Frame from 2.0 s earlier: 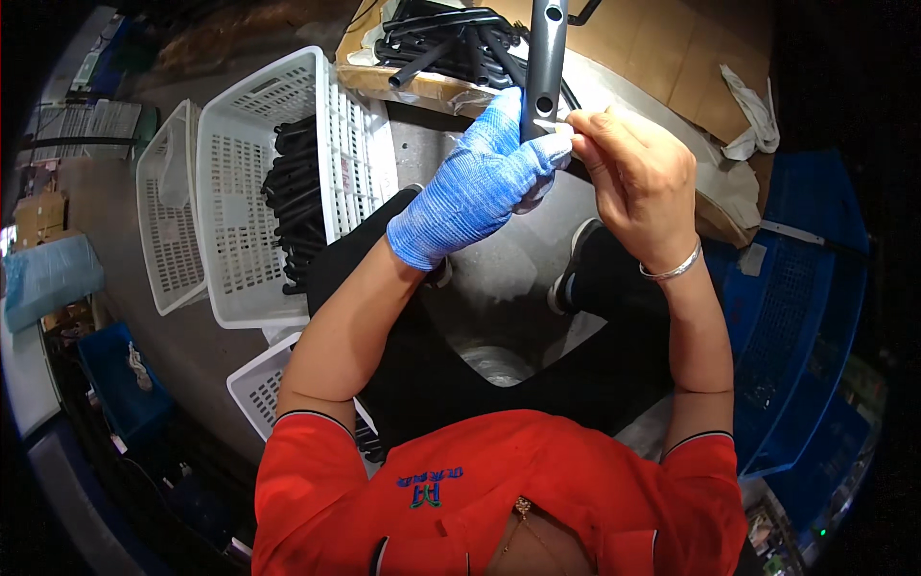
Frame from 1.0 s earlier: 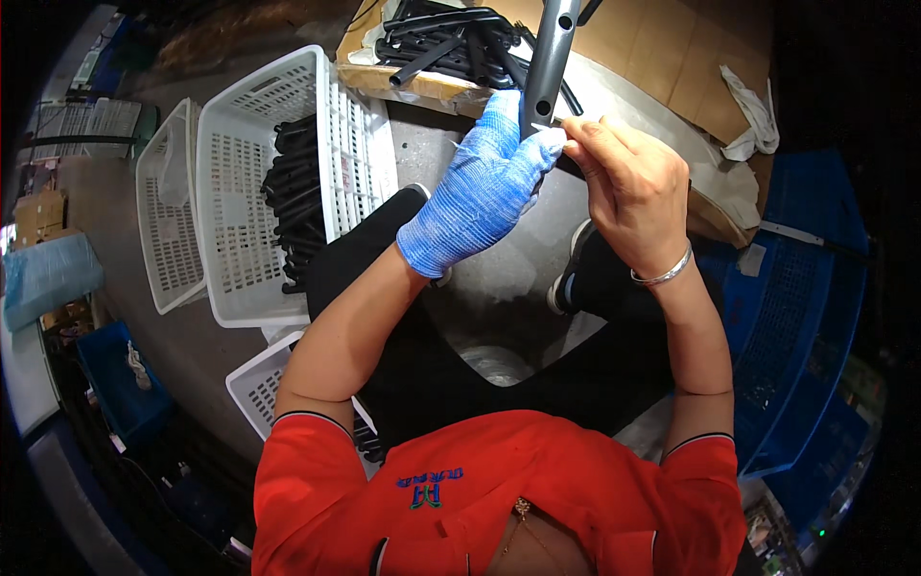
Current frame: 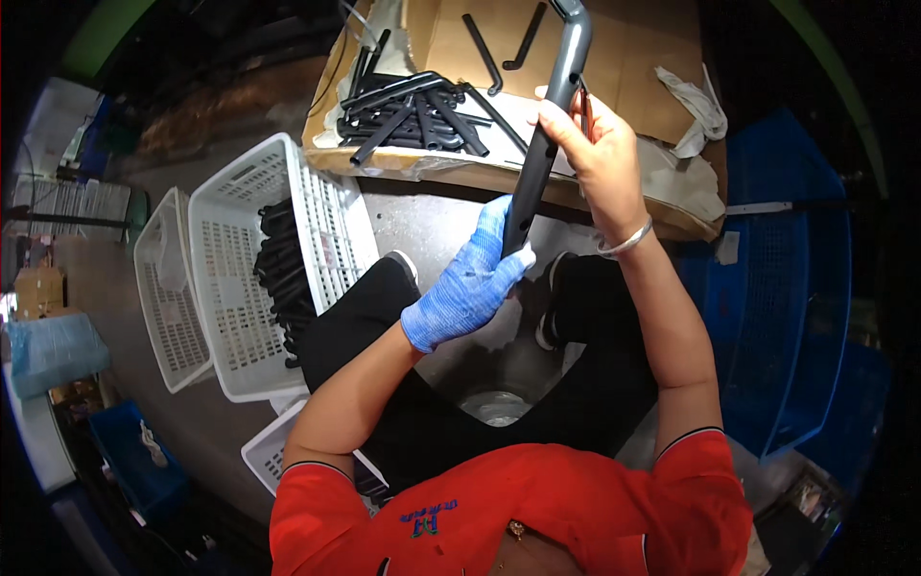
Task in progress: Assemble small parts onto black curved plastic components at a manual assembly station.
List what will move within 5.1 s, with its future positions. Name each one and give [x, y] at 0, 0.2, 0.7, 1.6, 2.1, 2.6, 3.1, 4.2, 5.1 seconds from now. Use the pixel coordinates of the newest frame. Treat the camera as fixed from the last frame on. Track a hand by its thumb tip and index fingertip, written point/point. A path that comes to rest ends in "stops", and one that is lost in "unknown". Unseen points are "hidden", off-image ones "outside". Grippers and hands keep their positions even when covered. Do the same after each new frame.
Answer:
black bent plastic tube with holes: [548, 130] [551, 127] [526, 202] [466, 295] [460, 298] [458, 305] [469, 298] [474, 172] [463, 148]
red trimming knife: [586, 109] [589, 116] [577, 127] [513, 165] [507, 175] [506, 181] [507, 172] [508, 175] [506, 182]
left hand: [529, 255]/[522, 206] [531, 240]/[523, 211] [534, 211]/[538, 209] [484, 178]/[491, 159] [494, 182]/[487, 169] [497, 186]/[489, 175] [498, 184]/[492, 172] [485, 186]/[494, 160] [496, 190]/[489, 176]
right hand: [542, 108]/[538, 101] [545, 109]/[532, 103] [541, 130]/[527, 101] [519, 164]/[520, 156] [512, 187]/[513, 172] [509, 194]/[509, 178] [506, 181]/[511, 170] [515, 174]/[523, 167] [507, 194]/[513, 180]

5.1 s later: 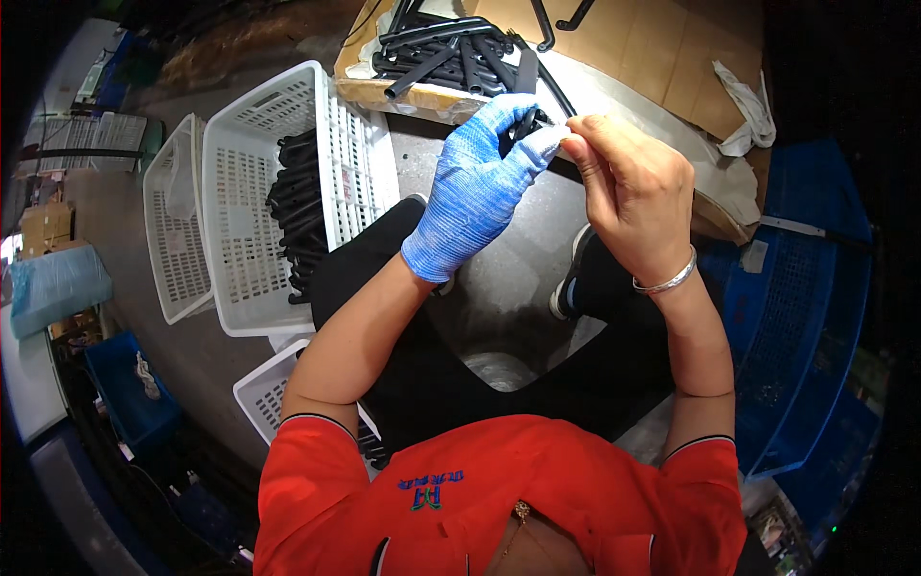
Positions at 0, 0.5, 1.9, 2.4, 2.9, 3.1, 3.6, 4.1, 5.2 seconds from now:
black bent plastic tube with holes: [525, 86] [528, 83] [521, 111] [529, 103] [270, 427] [406, 455] hidden hidden hidden
red trimming knife: [570, 130] [574, 127] [578, 169] [587, 151] [594, 133] [606, 150] [594, 109] [572, 53] [584, 124]
left hand: [557, 137]/[548, 122] [557, 136]/[548, 125] [463, 81]/[456, 40] [529, 106]/[551, 98] [246, 422]/[253, 422] [381, 467]/[381, 464] [469, 458]/[479, 439] [680, 518]/[698, 517] [687, 450]/[704, 452]
right hand: [570, 143]/[577, 130] [579, 123]/[587, 121] [535, 170]/[559, 137] [544, 123]/[542, 109] [559, 94]/[534, 86] [546, 124]/[533, 120] outside outside [560, 107]/[574, 101]

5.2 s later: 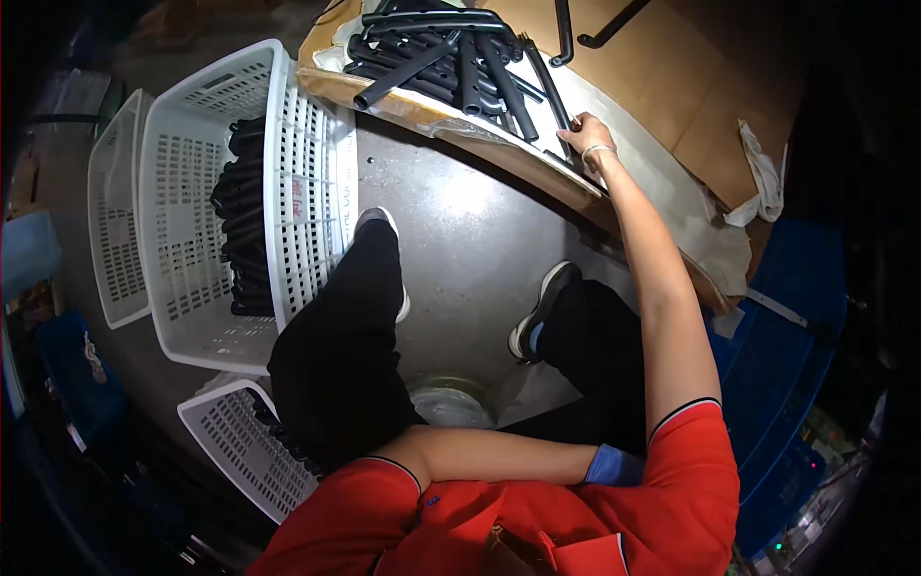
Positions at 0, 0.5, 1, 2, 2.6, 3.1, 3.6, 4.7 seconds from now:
black bent plastic tube with holes: [550, 89] [592, 78] [650, 122] [657, 188] [639, 187] [631, 178] [627, 176] [632, 190]
red trimming knife: [583, 156] [618, 145] [652, 231] [647, 283] [625, 280] [623, 286] [619, 266] [631, 263]
left hand: [633, 517]/[649, 519] [624, 519]/[640, 519] [587, 371]/[589, 361] [628, 329]/[625, 293] [609, 309]/[604, 290] [590, 304]/[589, 273] [598, 307]/[593, 275] [603, 312]/[616, 261]
right hand: [560, 131]/[577, 126] [588, 115]/[591, 122] [655, 181]/[626, 167] [605, 278]/[588, 219] [618, 302]/[632, 275] [612, 304]/[626, 280] [617, 291]/[633, 266] [631, 280]/[631, 258]

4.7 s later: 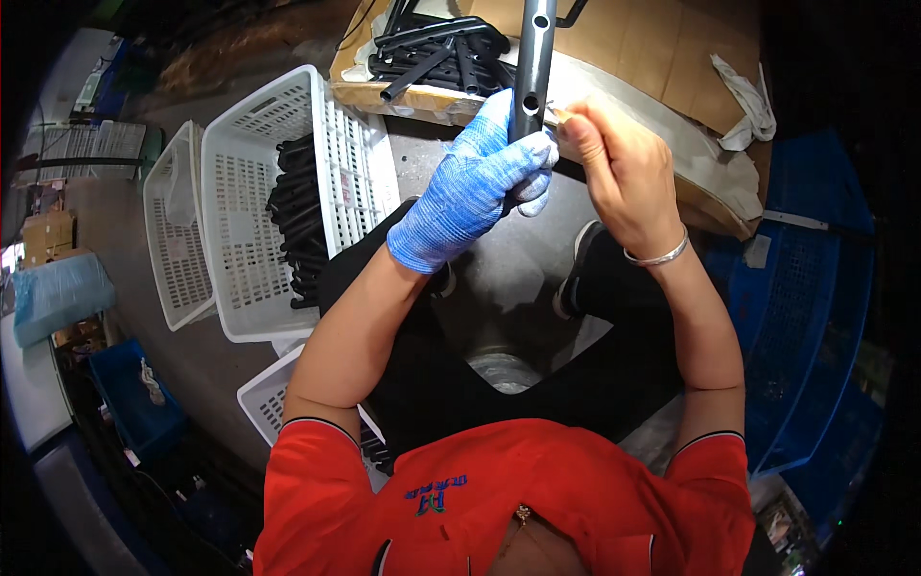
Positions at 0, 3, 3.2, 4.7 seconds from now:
black bent plastic tube with holes: [534, 65] [515, 64] stops
red trimming knife: [567, 118] [548, 124] stops
left hand: [547, 141]/[553, 118] [541, 124]/[531, 114] [540, 127]/[533, 116] [531, 136]/[528, 135]
right hand: [567, 125]/[570, 120] [580, 147]/[555, 122] [577, 145]/[556, 123] [579, 150]/[554, 131]

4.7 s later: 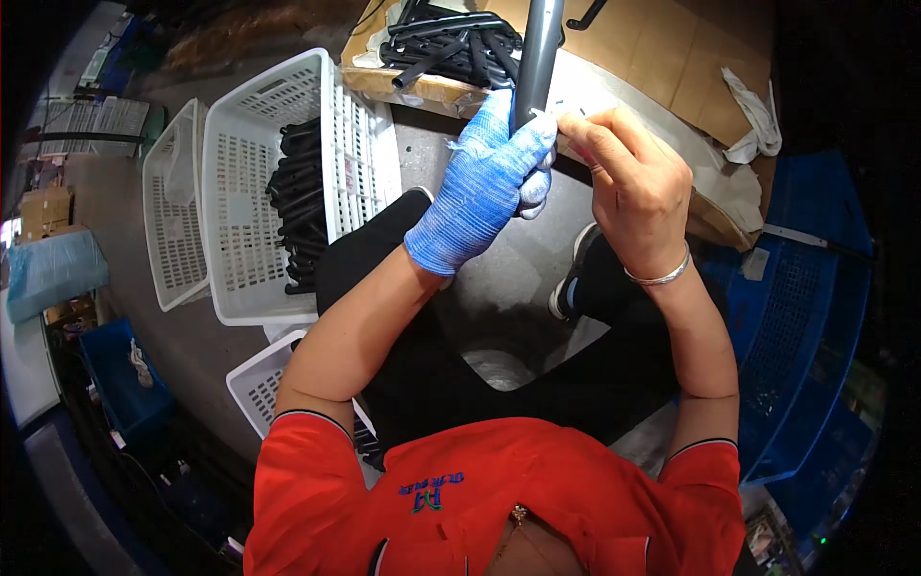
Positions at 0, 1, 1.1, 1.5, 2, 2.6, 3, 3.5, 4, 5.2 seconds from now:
black bent plastic tube with holes: [538, 60] [569, 55] [567, 58] [620, 87] [616, 150] [551, 220] [522, 242] [503, 248] [499, 252] [494, 251]
red trimming knife: [561, 121] [605, 117] [607, 119] [644, 104] [676, 109] [634, 113] [607, 96] [580, 121] [578, 122] [565, 118]
left hand: [549, 130]/[546, 128] [570, 155]/[566, 101] [572, 150]/[568, 100] [587, 178]/[579, 150] [601, 172]/[610, 191] [583, 141]/[582, 106] [571, 126]/[572, 104] [563, 123]/[563, 100] [571, 124]/[560, 109] [548, 126]/[538, 113]
right hand: [595, 147]/[573, 126] [570, 123]/[559, 115] [568, 123]/[555, 119] [597, 97]/[599, 76] [674, 66]/[641, 56] [584, 111]/[576, 77] [620, 89]/[601, 88] [592, 132]/[586, 113] [588, 136]/[584, 116] [572, 130]/[572, 109]

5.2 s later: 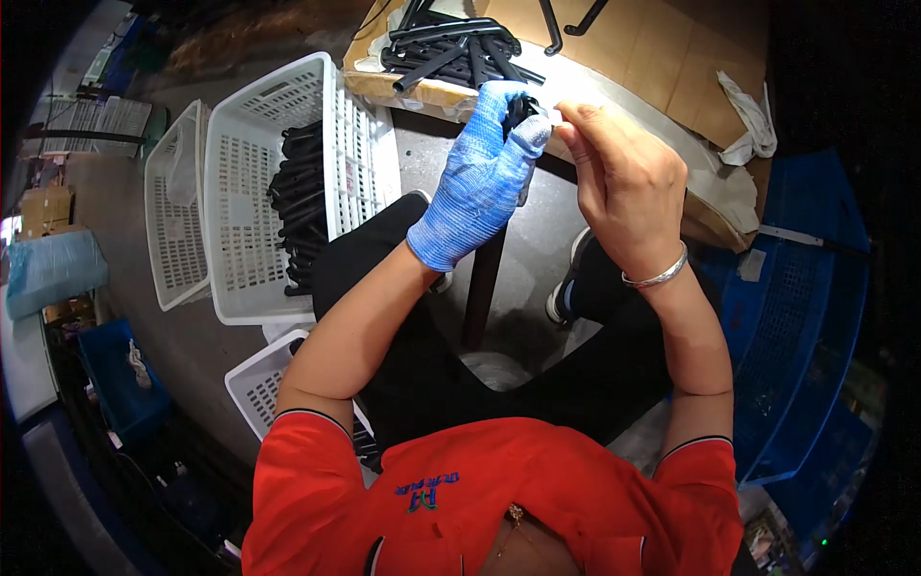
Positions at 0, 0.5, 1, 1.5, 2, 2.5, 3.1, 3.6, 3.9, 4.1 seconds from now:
black bent plastic tube with holes: [491, 248] [544, 178] [530, 134] [519, 105] [515, 102] [514, 83] [512, 81] [509, 79] [514, 86] [521, 87]
red trimming knife: [558, 118] [606, 132] [597, 122] [558, 115] [554, 114] [553, 117] [555, 119] [570, 107] [595, 114] [597, 112]
left hand: [543, 127]/[534, 114] [542, 141]/[533, 104] [528, 128]/[546, 110] [525, 139]/[549, 107] [533, 131]/[539, 107] [546, 126]/[540, 99] [544, 132]/[539, 110] [537, 130]/[535, 97] [548, 147]/[547, 111] [551, 150]/[552, 112]
right hand: [565, 129]/[565, 110] [556, 119]/[549, 94] [561, 119]/[562, 110] [557, 131]/[561, 111] [555, 134]/[561, 116] [555, 132]/[557, 112] [557, 137]/[559, 117] [570, 120]/[571, 105] [547, 118]/[549, 110] [557, 110]/[549, 107]

